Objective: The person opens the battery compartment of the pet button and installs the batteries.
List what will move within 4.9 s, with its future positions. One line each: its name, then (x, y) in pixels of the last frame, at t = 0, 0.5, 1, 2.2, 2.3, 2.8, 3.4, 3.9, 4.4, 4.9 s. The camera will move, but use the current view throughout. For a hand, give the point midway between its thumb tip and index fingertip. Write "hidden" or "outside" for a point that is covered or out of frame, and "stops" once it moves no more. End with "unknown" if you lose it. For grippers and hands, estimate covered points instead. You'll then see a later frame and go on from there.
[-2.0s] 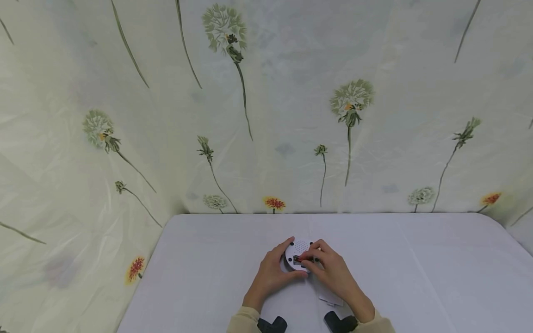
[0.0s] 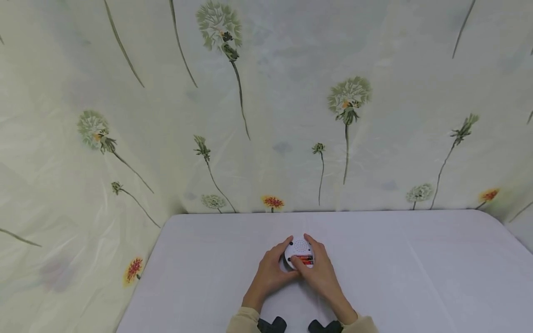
white battery cover: (329, 297) (329, 297) (329, 297) (329, 297) (329, 297) (324, 298) (325, 297) (320, 274) (312, 265) (306, 264)
right hand: (307, 242) (307, 242) (308, 243) (328, 277) (329, 286) (328, 298) (330, 294) (322, 271) (314, 263) (308, 262)

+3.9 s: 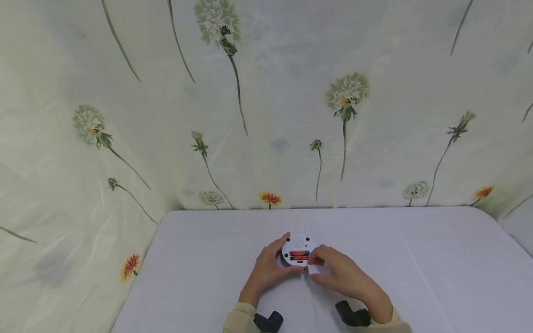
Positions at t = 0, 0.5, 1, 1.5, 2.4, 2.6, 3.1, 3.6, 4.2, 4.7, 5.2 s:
white battery cover: (317, 269) (309, 261) (303, 260) (302, 259) (298, 256) (297, 256) (296, 256) (297, 256) stops
right hand: (319, 267) (312, 258) (306, 258) (309, 260) (309, 259) (308, 259) (309, 259) (309, 259) (308, 259) (315, 244) (314, 245)

